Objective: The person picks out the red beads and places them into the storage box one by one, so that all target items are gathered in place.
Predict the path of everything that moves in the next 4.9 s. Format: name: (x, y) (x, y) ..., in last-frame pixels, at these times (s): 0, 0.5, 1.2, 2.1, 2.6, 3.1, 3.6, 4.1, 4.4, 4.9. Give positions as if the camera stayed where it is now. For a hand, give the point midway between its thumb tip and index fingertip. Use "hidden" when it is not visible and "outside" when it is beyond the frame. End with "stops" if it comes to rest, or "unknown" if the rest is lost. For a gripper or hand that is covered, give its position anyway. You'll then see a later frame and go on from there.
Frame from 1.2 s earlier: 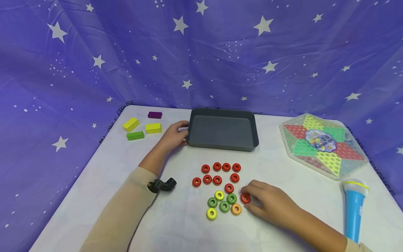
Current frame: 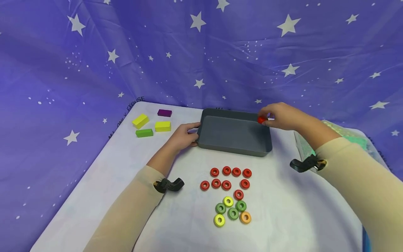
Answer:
red ring bead: (262, 120) (252, 124) stops
red ring bead: (247, 173) (247, 173) (247, 173) (259, 162) (257, 128) (244, 119) (242, 122) stops
right hand: (264, 122) (255, 127) (257, 164) (260, 166) (260, 130) (247, 120) (245, 124) (251, 124) (256, 158) (246, 190)

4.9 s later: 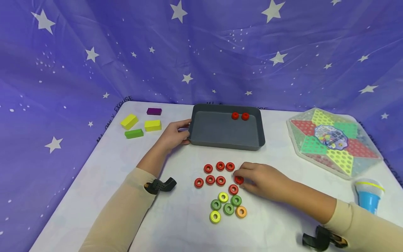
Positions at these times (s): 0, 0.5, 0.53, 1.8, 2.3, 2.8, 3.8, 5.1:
red ring bead: (239, 179) (248, 154) (248, 151) (222, 114) stops
red ring bead: (230, 167) (230, 167) (230, 167) (230, 167) (230, 167) (230, 167) (233, 165) (214, 110)
right hand: (239, 184) (249, 159) (249, 156) (225, 116) (225, 112) (229, 136) (235, 167) (215, 111)

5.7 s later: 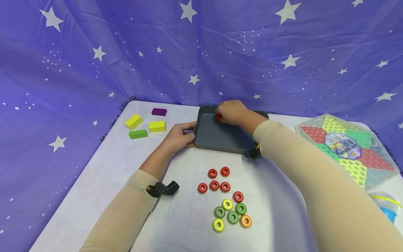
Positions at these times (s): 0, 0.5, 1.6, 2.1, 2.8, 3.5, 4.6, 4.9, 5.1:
red ring bead: (238, 197) (238, 197) (240, 195) (254, 146) (225, 109) (208, 115) stops
right hand: (222, 119) (218, 115) (241, 200) (256, 151) (226, 112) (209, 117) (228, 149) (231, 176) (229, 177)

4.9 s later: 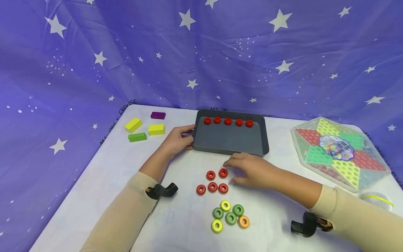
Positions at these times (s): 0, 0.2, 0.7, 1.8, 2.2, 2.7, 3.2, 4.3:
red ring bead: (223, 173) (223, 173) (230, 174) (212, 121) (204, 126) stops
right hand: (229, 176) (226, 178) (232, 177) (213, 123) (206, 128) (206, 130) (209, 123) (228, 186)

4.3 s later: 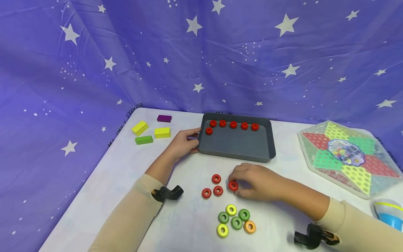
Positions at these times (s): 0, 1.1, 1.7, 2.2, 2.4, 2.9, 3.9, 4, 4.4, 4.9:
red ring bead: (233, 185) (222, 125) (219, 131) stops
red ring bead: (216, 179) (216, 179) (216, 179) (216, 179) (216, 179) (216, 178) (243, 144) (242, 138) (237, 129) (231, 130)
right hand: (234, 189) (224, 127) (221, 132) (219, 143) (221, 167) (218, 182) (244, 148) (244, 142) (239, 130) (233, 132)

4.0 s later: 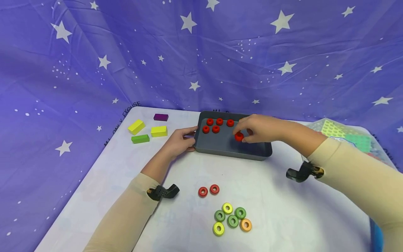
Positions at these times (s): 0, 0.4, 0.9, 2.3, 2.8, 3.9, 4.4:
red ring bead: (239, 137) (233, 127) (228, 128) stops
red ring bead: (214, 189) (214, 189) (214, 189) (214, 189) (217, 190) (240, 126) (237, 129)
right hand: (240, 140) (235, 129) (229, 130) (219, 190) (218, 194) (243, 128) (240, 131)

